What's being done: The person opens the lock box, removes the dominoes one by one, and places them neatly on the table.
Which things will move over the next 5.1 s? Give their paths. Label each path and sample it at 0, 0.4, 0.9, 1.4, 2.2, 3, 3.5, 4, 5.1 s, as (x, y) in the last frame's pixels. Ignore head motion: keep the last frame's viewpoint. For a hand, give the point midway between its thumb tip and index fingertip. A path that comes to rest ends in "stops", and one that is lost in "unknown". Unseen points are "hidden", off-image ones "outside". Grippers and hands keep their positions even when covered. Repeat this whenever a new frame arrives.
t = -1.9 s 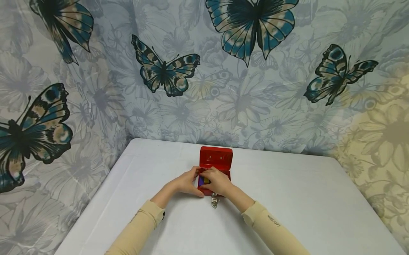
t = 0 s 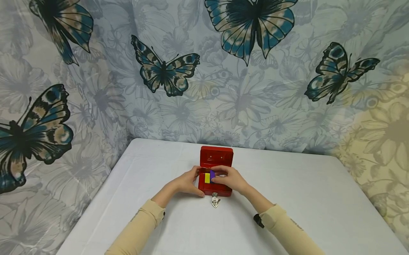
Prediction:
purple domino: (213, 175) (217, 175) (230, 177) (236, 179) (235, 185) stops
right hand: (217, 175) (222, 175) (234, 176) (241, 179) (240, 185) (241, 185) (240, 185) (241, 183) (227, 176)

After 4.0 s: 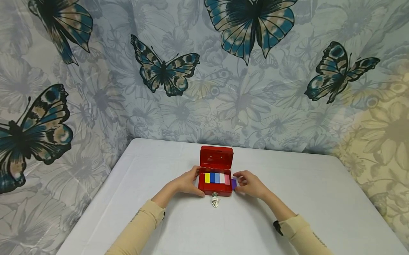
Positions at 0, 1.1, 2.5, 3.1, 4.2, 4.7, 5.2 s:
right hand: (241, 183) (227, 176) (213, 181) stops

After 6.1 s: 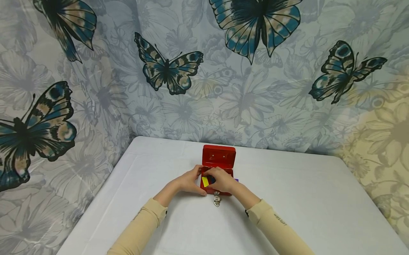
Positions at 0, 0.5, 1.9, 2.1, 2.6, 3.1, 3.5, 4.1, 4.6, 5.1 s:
yellow domino: (205, 181) (206, 182) (218, 181) (219, 182) (227, 181) (235, 182) (242, 185) stops
right hand: (210, 182) (211, 183) (222, 182) (224, 183) (231, 183) (240, 183) (246, 186) stops

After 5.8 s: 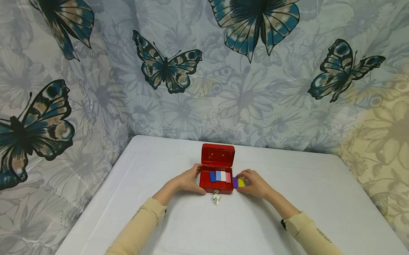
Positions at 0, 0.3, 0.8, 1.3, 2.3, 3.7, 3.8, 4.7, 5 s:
right hand: (242, 184) (244, 184) (245, 184) (248, 176) (242, 170) (221, 175) stops

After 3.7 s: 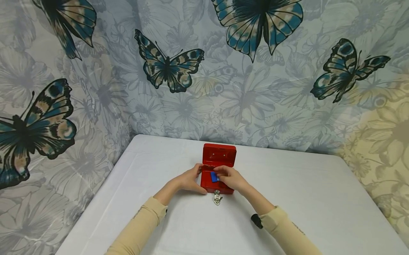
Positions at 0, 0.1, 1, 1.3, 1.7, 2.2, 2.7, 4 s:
dark blue domino: (214, 177) (214, 177) (212, 178) (212, 178) (209, 180) (207, 180) stops
right hand: (222, 175) (222, 175) (219, 176) (219, 176) (218, 177) (216, 179) (214, 180) (211, 182)

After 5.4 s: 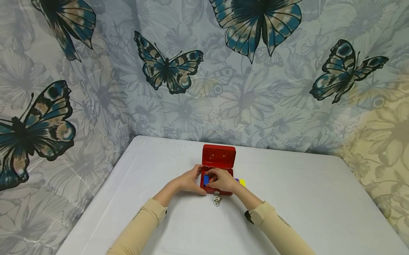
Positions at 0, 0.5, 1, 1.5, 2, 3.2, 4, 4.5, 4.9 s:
dark blue domino: (206, 180) (207, 180) (210, 180) (215, 180) (222, 179) (245, 182) (249, 185) stops
right hand: (211, 181) (211, 180) (215, 181) (220, 180) (228, 180) (251, 182) (255, 186) stops

